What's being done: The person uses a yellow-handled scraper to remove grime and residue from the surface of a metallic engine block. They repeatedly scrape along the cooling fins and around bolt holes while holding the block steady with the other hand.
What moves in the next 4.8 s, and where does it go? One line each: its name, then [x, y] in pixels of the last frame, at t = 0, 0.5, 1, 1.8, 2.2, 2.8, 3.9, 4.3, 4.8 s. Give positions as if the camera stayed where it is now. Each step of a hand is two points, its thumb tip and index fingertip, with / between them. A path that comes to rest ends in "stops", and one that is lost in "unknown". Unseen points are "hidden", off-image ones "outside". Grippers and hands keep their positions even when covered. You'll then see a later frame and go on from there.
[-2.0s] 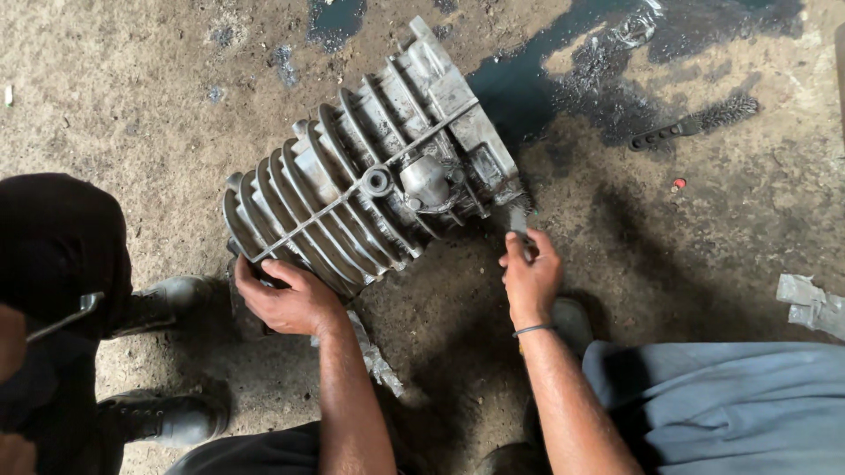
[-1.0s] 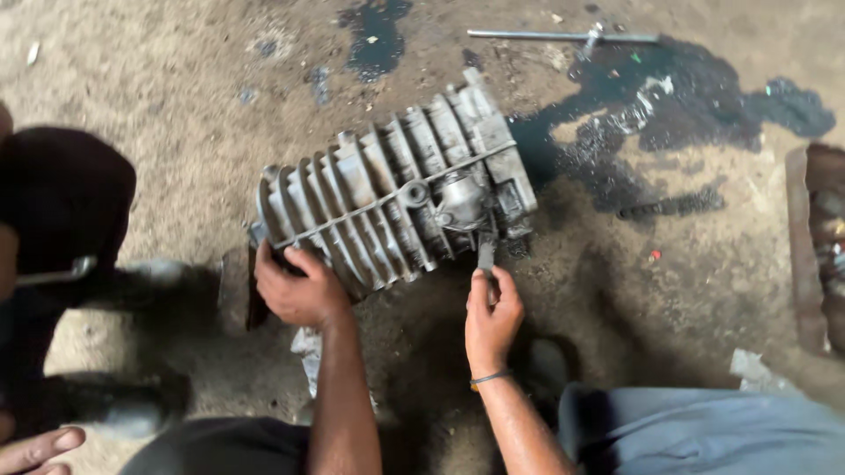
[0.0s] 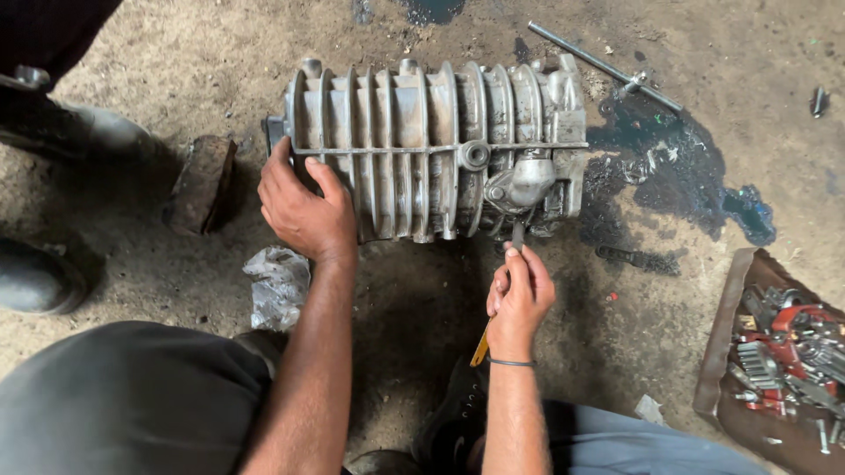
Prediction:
yellow-handled scraper blade: [500, 293] [472, 287] [497, 300] [526, 289] [532, 292] [518, 286] [498, 295] [529, 286] [431, 278]
right hand: [514, 252]/[505, 245] [485, 244]/[474, 243] [509, 237]/[498, 237] [525, 239]/[504, 238] [540, 245]/[520, 241] [524, 244]/[503, 242] [507, 243]/[490, 244] [556, 254]/[539, 253] [466, 246]/[449, 250]

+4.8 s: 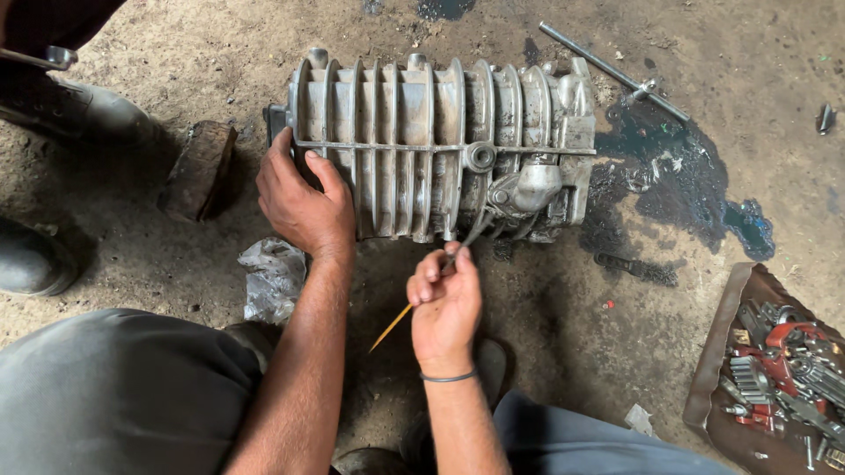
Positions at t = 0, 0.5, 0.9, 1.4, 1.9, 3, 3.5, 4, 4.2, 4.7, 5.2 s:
yellow-handled scraper blade: [430, 281] [459, 293] [450, 287] [451, 295] [487, 300] [433, 238] [445, 235] [445, 260] [461, 251] [418, 257] [472, 253]
left hand: [312, 153]/[284, 129] [311, 154]/[284, 131] [308, 154]/[281, 131] [308, 154]/[281, 132] [309, 156]/[281, 132] [317, 152]/[288, 128] [323, 151]/[295, 125] [335, 155]/[309, 132] stops
right hand: [468, 252]/[451, 254] [496, 258]/[481, 263] [475, 251]/[459, 256] [481, 252]/[465, 261] [529, 269]/[509, 273] [480, 229]/[460, 225] [490, 228]/[468, 226] [495, 250]/[472, 247] [512, 243]/[489, 239] [477, 242]/[453, 241] [519, 250]/[495, 247]

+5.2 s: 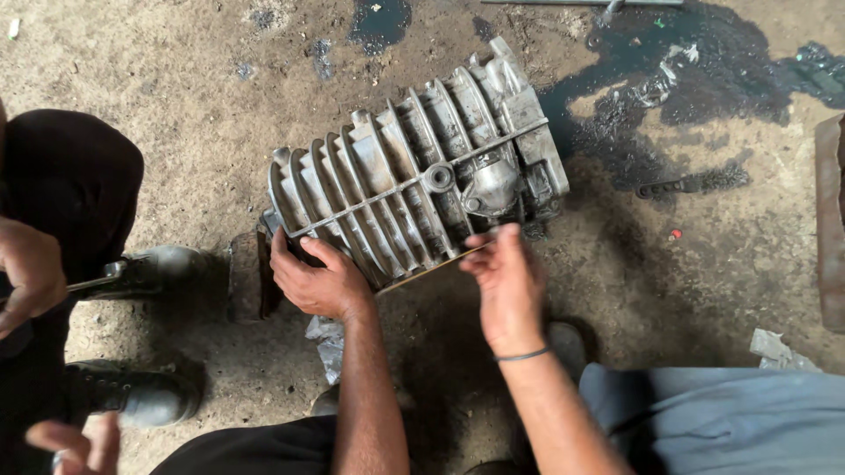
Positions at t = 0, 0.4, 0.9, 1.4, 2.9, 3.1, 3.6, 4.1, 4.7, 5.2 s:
yellow-handled scraper blade: [459, 256] [470, 256] [497, 286] [500, 283] [499, 276] [499, 275] [531, 280] [488, 315] [492, 293] [491, 293]
right hand: [502, 232]/[481, 238] [514, 231]/[493, 236] [485, 233]/[498, 250] [501, 231]/[510, 253] [481, 228]/[489, 235] [484, 227]/[490, 238] [526, 231]/[531, 243] [486, 267]/[483, 272] [496, 259]/[479, 264] [483, 253]/[475, 261]

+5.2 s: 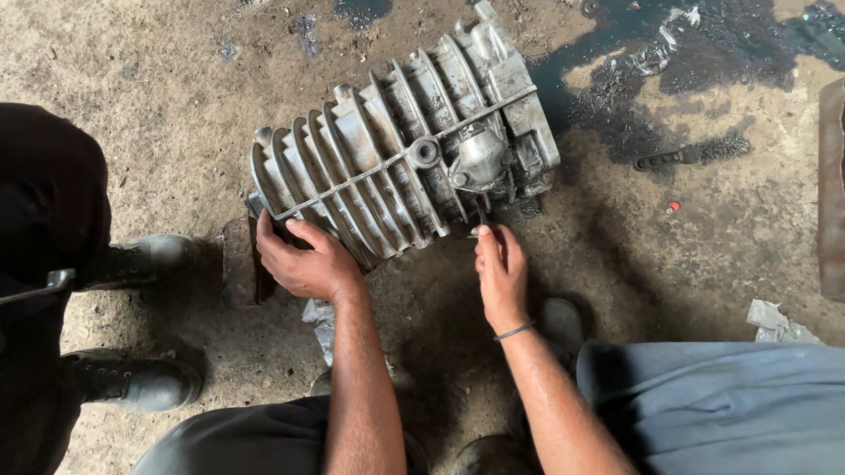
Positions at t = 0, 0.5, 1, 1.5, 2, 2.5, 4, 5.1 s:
yellow-handled scraper blade: [491, 270] [483, 263] [491, 269] [484, 272] [484, 270] [499, 265] [491, 263] [502, 238]
right hand: [482, 230]/[475, 239] [477, 236]/[479, 233] [480, 242]/[485, 235] [478, 242]/[475, 237] [478, 241]/[472, 236] [497, 232]/[476, 234] [478, 232]/[479, 236] [478, 222]/[491, 221]

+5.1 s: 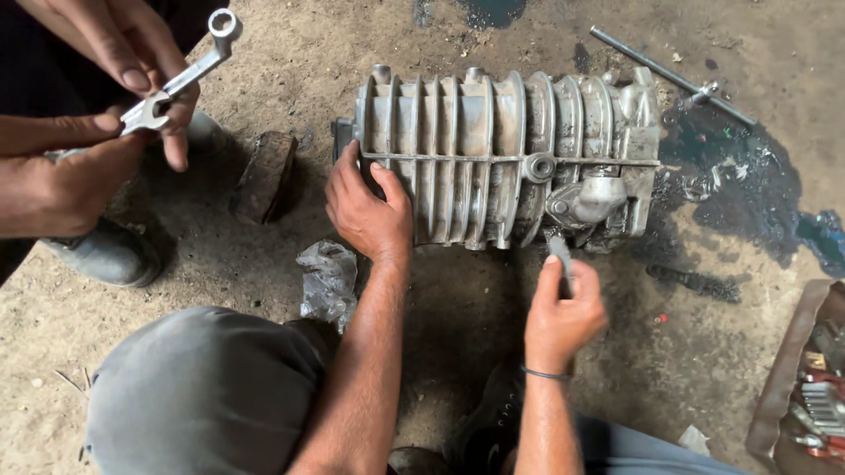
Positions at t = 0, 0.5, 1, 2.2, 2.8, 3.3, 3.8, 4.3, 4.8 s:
yellow-handled scraper blade: [564, 284] [566, 283] [500, 303] [515, 290] [518, 283] [522, 290] [504, 293] stops
right hand: [552, 260]/[559, 264] [560, 262]/[564, 265] [512, 261]/[498, 268] [510, 263]/[505, 272] [516, 255]/[512, 262] [522, 262]/[513, 267] [513, 270]/[497, 276] [517, 267]/[502, 275] [511, 263]/[495, 270]

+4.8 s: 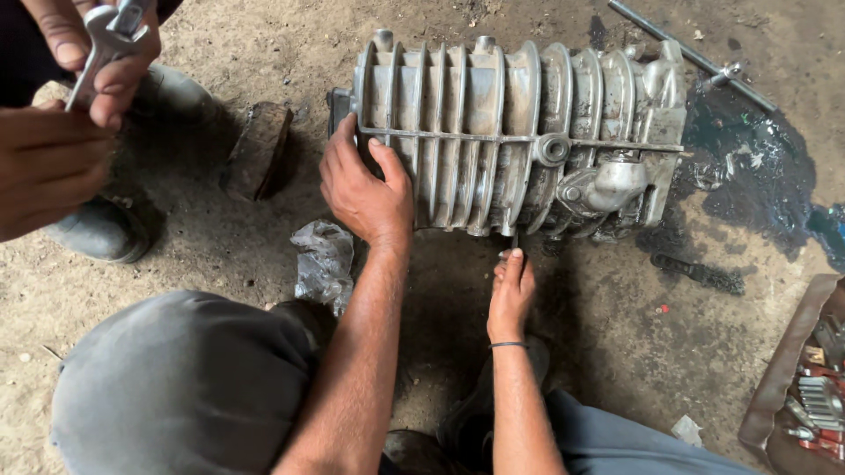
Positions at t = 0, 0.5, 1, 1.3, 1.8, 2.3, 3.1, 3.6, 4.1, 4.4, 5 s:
yellow-handled scraper blade: [512, 277] [502, 275] [511, 283] [500, 292] [521, 293] [512, 296] [515, 317] [547, 292] [541, 303] [540, 296] [537, 286]
right hand: [517, 251]/[499, 257] [512, 254]/[492, 260] [512, 258]/[502, 264] [511, 256]/[489, 264] [529, 268]/[508, 273] [524, 258]/[501, 272] [524, 271]/[503, 291] [558, 268]/[539, 267] [557, 270]/[530, 277] [552, 270]/[527, 274] [541, 261]/[529, 264]

